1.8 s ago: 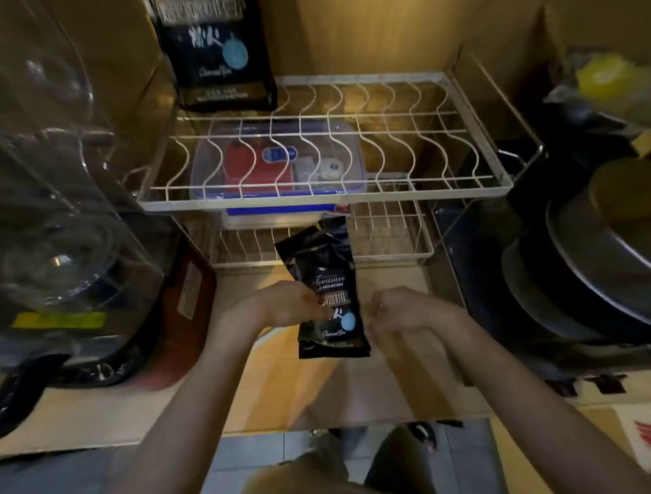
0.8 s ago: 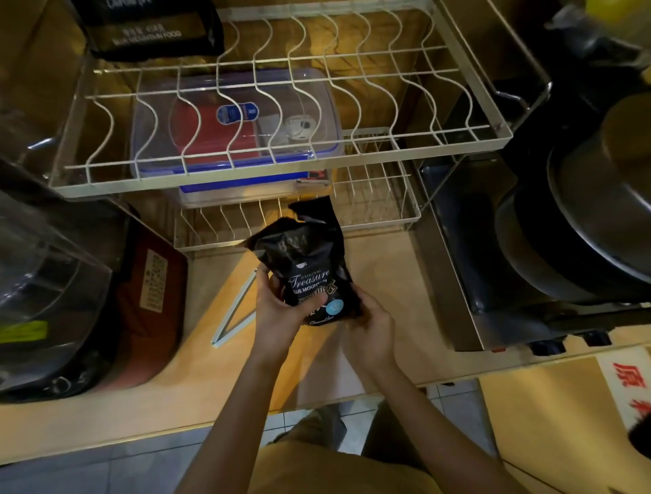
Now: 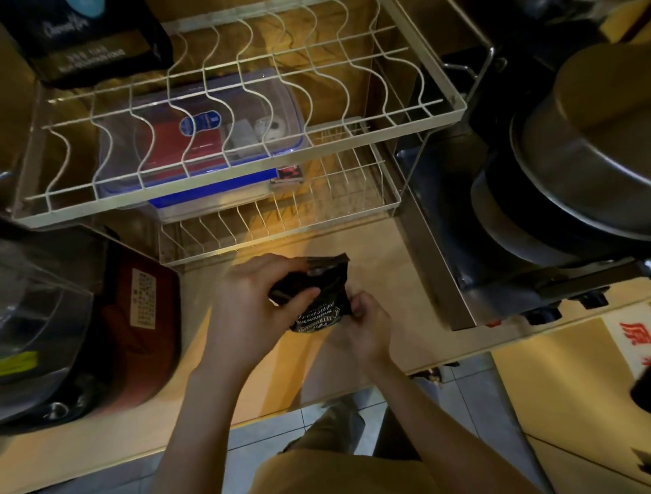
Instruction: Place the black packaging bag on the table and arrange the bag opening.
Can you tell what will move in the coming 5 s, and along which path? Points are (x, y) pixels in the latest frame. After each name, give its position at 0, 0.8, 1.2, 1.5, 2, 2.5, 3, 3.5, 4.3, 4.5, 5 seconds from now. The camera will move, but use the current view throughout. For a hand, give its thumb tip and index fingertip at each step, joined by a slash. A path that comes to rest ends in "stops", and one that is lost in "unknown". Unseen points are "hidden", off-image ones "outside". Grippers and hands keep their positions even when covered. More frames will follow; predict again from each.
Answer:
black coffee bean bag: (315, 293) (316, 303) (316, 317) (313, 321) (315, 334) (298, 336) (306, 328) (300, 271) (300, 247) (300, 247) (299, 252)
left hand: (315, 285)/(309, 261) (309, 277)/(308, 267) (310, 302)/(315, 291) (308, 309)/(312, 295) (313, 333)/(317, 319) (280, 309)/(278, 299) (298, 309)/(306, 304) (298, 205)/(298, 203) (281, 338)/(274, 322) (286, 327)/(278, 317) (291, 325)/(288, 330)
right hand: (345, 319)/(348, 313) (350, 319)/(351, 314) (355, 298)/(348, 283) (344, 306)/(331, 298) (352, 299)/(342, 300) (347, 319)/(348, 326) (348, 312)/(344, 313) (347, 315)/(342, 303) (347, 296)/(343, 289) stops

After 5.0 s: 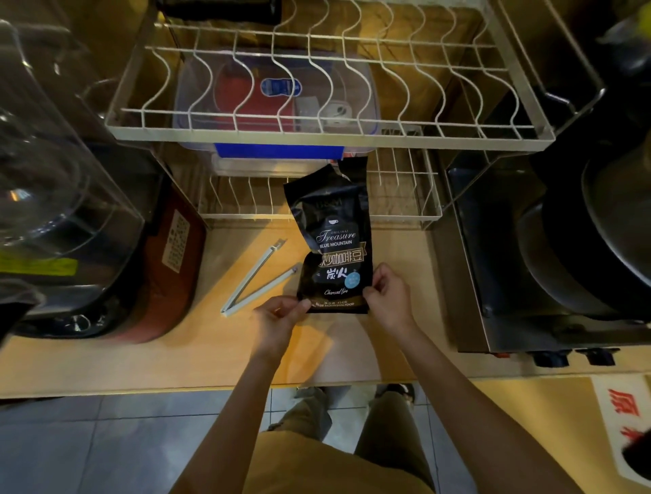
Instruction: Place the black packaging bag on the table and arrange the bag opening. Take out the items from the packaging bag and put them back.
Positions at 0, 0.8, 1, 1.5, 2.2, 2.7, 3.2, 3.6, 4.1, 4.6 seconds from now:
black coffee bean bag: (335, 238) (346, 266) (356, 267) (374, 272) (363, 281) (362, 277) (369, 286) (389, 309) (387, 309) (378, 300)
left hand: (308, 305)/(305, 309) (309, 307)/(303, 315) (307, 309)/(301, 315) (314, 317)/(306, 321) (324, 320)/(308, 290) (333, 297)/(326, 276) (338, 305)/(333, 283) (354, 316)/(349, 292) (356, 323)/(344, 288) (347, 322)/(336, 284)
right hand: (370, 292)/(372, 287) (327, 245)/(320, 244) (327, 245)/(327, 247) (346, 244)/(343, 241) (333, 253)/(331, 252) (341, 246)/(328, 245) (349, 245)/(340, 252) (357, 268)/(355, 260) (355, 262)/(355, 264) (340, 255)/(343, 253)

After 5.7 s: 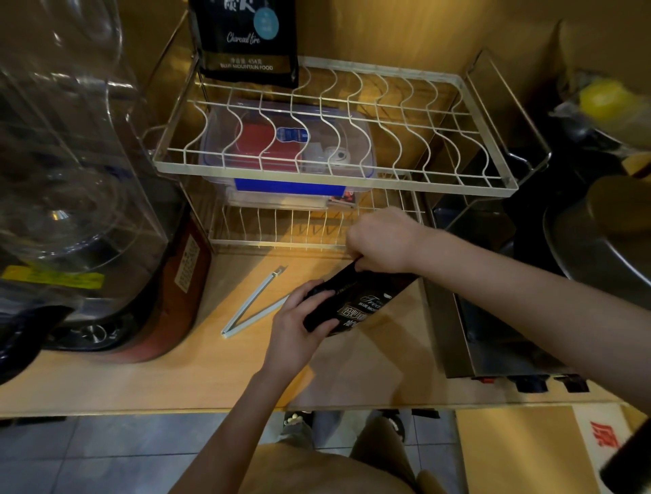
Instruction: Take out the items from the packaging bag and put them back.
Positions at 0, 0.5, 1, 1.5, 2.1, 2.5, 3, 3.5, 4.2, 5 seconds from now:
black coffee bean bag: (361, 295) (354, 290) (357, 299) (357, 292) (351, 289) (350, 292) (348, 287) (350, 285) (342, 298) (341, 296)
left hand: (336, 317)/(334, 287) (324, 313)/(318, 290) (341, 309)/(332, 293) (337, 277)/(339, 277) (334, 273)/(333, 271) (348, 279)/(346, 268) (324, 260)/(333, 262) (323, 251)/(321, 218) (327, 274)/(331, 266) (307, 275)/(310, 250)
right hand: (349, 259)/(351, 251) (358, 265)/(344, 253) (343, 259)/(337, 253) (378, 280)/(375, 244) (366, 290)/(367, 269) (371, 290)/(371, 284) (371, 281)/(367, 271) (387, 264)/(400, 241) (369, 283)/(368, 266) (371, 270)/(367, 263)

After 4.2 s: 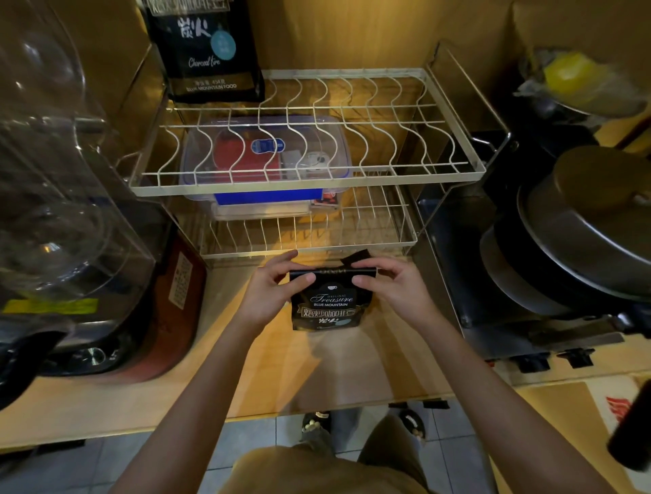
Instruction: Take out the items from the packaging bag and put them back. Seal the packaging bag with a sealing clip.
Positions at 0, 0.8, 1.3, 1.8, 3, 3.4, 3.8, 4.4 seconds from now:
light blue sealing clip: (244, 315) (244, 315) (256, 311) (257, 273) (334, 274) (338, 271) (350, 272) (369, 267)
left hand: (312, 276)/(316, 267) (293, 279)/(294, 254) (247, 349)/(241, 335) (250, 317)/(252, 311) (305, 283)/(304, 265) (306, 286)/(304, 267) (329, 278)/(330, 251) (353, 276)/(357, 257)
right hand: (355, 280)/(352, 263) (357, 267)/(353, 261) (356, 264)/(353, 262) (356, 264)/(353, 262) (354, 276)/(349, 261) (359, 285)/(359, 251) (358, 287)/(363, 263) (373, 277)/(368, 260)

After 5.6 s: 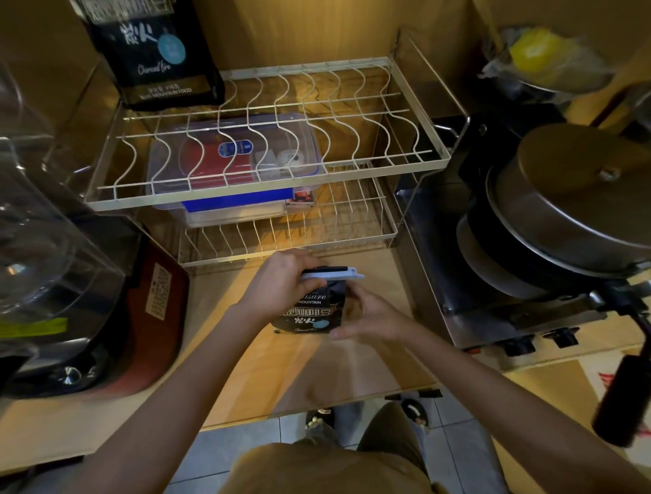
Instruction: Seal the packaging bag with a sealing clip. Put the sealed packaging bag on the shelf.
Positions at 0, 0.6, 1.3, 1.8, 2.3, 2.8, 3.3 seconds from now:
black coffee bean bag: (315, 305) (308, 292) (317, 208) outside outside (262, 10) (253, 0)
light blue sealing clip: (325, 275) (314, 261) (329, 141) outside outside outside outside
left hand: (325, 280)/(330, 259) (295, 337)/(285, 294) (287, 275)/(279, 216) (231, 26)/outside (237, 22)/outside (244, 81)/outside (266, 48)/outside
right hand: (333, 338)/(334, 288) (329, 333)/(336, 290) (352, 265)/(347, 210) (339, 12)/outside (291, 21)/outside (286, 54)/(305, 29) (289, 44)/(306, 5)

